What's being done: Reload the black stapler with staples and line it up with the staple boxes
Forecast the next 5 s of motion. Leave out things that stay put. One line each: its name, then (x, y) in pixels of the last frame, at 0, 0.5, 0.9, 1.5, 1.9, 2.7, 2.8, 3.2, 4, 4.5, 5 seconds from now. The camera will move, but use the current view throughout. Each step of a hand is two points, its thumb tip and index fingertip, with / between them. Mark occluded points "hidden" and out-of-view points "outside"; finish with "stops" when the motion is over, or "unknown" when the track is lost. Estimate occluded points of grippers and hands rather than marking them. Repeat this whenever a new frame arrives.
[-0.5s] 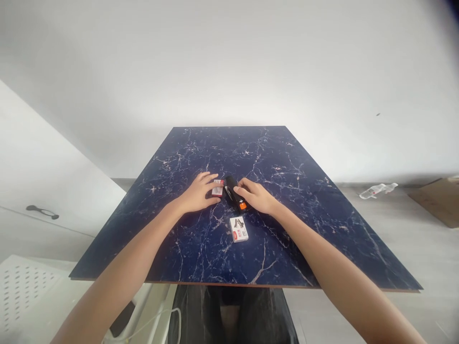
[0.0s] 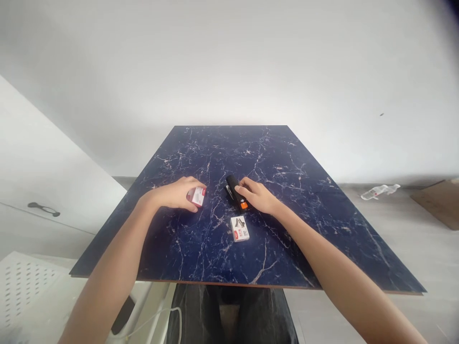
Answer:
white box with stapler picture: (240, 228) (240, 228) (240, 228) (240, 228) (240, 228) (240, 228) (240, 228) (240, 228) (224, 185) stops
red and white staple box: (199, 195) (199, 192) (228, 199) (226, 198) stops
red and white staple box: (197, 203) (199, 199) (228, 209) hidden hidden hidden hidden hidden (223, 213) stops
left hand: (198, 206)/(207, 185) (204, 207)/(210, 185) (229, 215)/(231, 197) (226, 214)/(229, 193) (228, 216)/(231, 194) (227, 216)/(231, 191) (228, 216)/(231, 190) (241, 234)/(238, 215) (223, 192)/(228, 183) (223, 218)/(230, 184) (226, 217)/(226, 175)
right hand: (237, 186)/(243, 192) (238, 186)/(243, 192) (237, 191)/(245, 196) (237, 202)/(245, 196) (235, 201)/(246, 198) (234, 202)/(244, 198) (234, 203)/(244, 198) (236, 203)/(244, 198) (234, 202)/(242, 199) (234, 201)/(243, 200) (230, 200)/(235, 181)

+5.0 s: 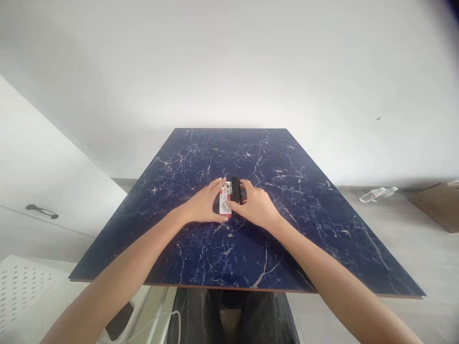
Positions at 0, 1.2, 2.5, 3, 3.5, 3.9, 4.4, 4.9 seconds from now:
black stapler with orange button: (236, 191) (236, 191) (323, 180) stops
white box with stapler picture: (227, 187) (224, 186) (306, 173) (302, 173) stops
red and white staple box: (225, 204) (226, 202) (314, 186) stops
red and white staple box: (226, 215) (226, 213) (314, 194) stops
left hand: (227, 220)/(227, 178) (227, 220)/(227, 180) (311, 194)/(297, 166) (228, 188)/(221, 196) (232, 194)/(225, 201) stops
right hand: (231, 203)/(235, 184) (233, 202)/(235, 187) (325, 168)/(328, 163) (222, 208)/(223, 186) (228, 208)/(227, 192) stops

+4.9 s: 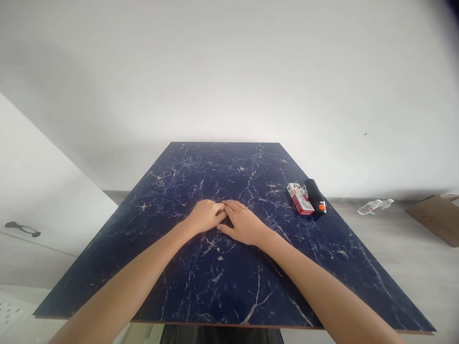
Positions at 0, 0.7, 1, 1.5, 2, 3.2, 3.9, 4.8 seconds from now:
black stapler with orange button: (316, 196) (316, 196) (316, 196) (316, 196) hidden hidden (173, 182) (182, 178)
white box with stapler picture: (295, 189) (295, 189) (295, 189) (295, 189) (295, 189) (155, 184) (157, 178) (157, 178)
red and white staple box: (305, 212) (305, 212) (305, 212) (305, 212) (305, 213) hidden hidden (141, 193)
left hand: (225, 211)/(217, 219) (224, 211)/(217, 219) (225, 211)/(217, 218) (226, 210)/(219, 217) (227, 209)/(223, 215) (144, 185)/(150, 185) (174, 190)/(170, 180) (168, 188)/(180, 179)
right hand: (219, 227)/(218, 209) (219, 227)/(219, 209) (219, 227)/(218, 208) (220, 225)/(219, 208) (290, 186)/(305, 176) (155, 185)/(171, 172) (179, 169)/(176, 169) (187, 169)/(184, 168)

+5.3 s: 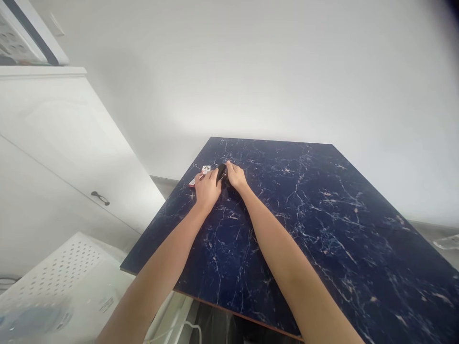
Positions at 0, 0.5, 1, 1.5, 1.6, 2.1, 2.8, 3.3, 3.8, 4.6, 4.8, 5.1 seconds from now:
red and white staple box: (193, 183) (202, 183) (204, 185) (201, 188) (201, 187) (201, 185) (202, 182) (202, 182) (202, 189) stops
left hand: (220, 180)/(221, 170) (198, 181)/(198, 175) (195, 180)/(199, 173) (226, 185)/(229, 181) (225, 185)/(225, 177) (215, 180)/(210, 164) (202, 184)/(207, 177) (202, 184)/(200, 167) (205, 193)/(208, 185) (271, 207)/(269, 208) (285, 214)/(282, 212) (284, 224)/(291, 209)
right hand: (228, 161)/(225, 172) (221, 167)/(220, 167) (223, 164)/(219, 166) (252, 158)/(239, 160) (253, 158)/(239, 161) (227, 166)/(229, 174) (227, 171)/(223, 169) (228, 177)/(222, 172) (235, 173)/(229, 169) (326, 191)/(317, 189) (314, 196)/(307, 192) (285, 221)/(276, 198)

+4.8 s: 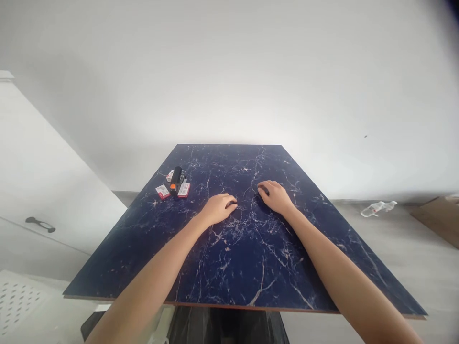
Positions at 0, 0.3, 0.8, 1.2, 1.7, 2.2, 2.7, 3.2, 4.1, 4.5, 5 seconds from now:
black stapler with orange button: (176, 181) (176, 181) (176, 181) (176, 181) (176, 181) (176, 181) (176, 181) (177, 178) (192, 180) (192, 178) (227, 201)
white box with stapler picture: (170, 176) (170, 176) (170, 176) (170, 176) (170, 176) (170, 176) (171, 174) (172, 172) (183, 175) (186, 173) (223, 192)
red and white staple box: (184, 190) (184, 190) (184, 190) (184, 190) (184, 190) (184, 190) (184, 190) (184, 190) (195, 193) (193, 194) (218, 226)
silver strip of staples: (185, 181) (185, 181) (185, 181) (185, 181) (185, 181) (185, 181) (185, 181) (185, 181) (202, 186) (200, 185) (234, 219)
left hand: (237, 206)/(237, 205) (237, 214)/(242, 201) (235, 217)/(244, 205) (234, 217)/(243, 207) (233, 217)/(244, 205) (235, 218)/(244, 207) (173, 173)/(178, 169) (181, 184)/(177, 172) (189, 187)/(189, 179) (193, 182)/(195, 178) (223, 209)/(225, 192)
right hand: (261, 187)/(257, 185) (235, 211)/(227, 193) (231, 217)/(221, 204) (231, 217)/(220, 204) (231, 218)/(221, 204) (231, 218)/(221, 204) (235, 210)/(228, 199) (231, 215)/(224, 210) (231, 217)/(224, 212) (231, 218)/(225, 213) (239, 208)/(234, 191)

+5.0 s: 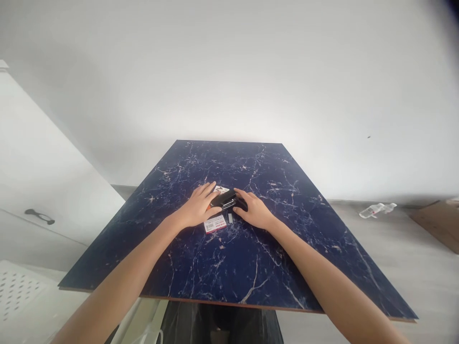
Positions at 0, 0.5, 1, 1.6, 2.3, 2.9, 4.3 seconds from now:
silver strip of staples: (230, 218) (230, 218) (230, 218) (231, 215) (231, 208) (240, 191) (236, 207)
left hand: (220, 207)/(223, 191) (220, 210)/(220, 186) (214, 201)/(211, 197) stops
right hand: (236, 207)/(232, 190) (234, 202)/(234, 201) (241, 205)/(245, 207) (235, 215)/(234, 216) (233, 211)/(235, 211) (244, 195)/(242, 192) (243, 209)/(240, 209)

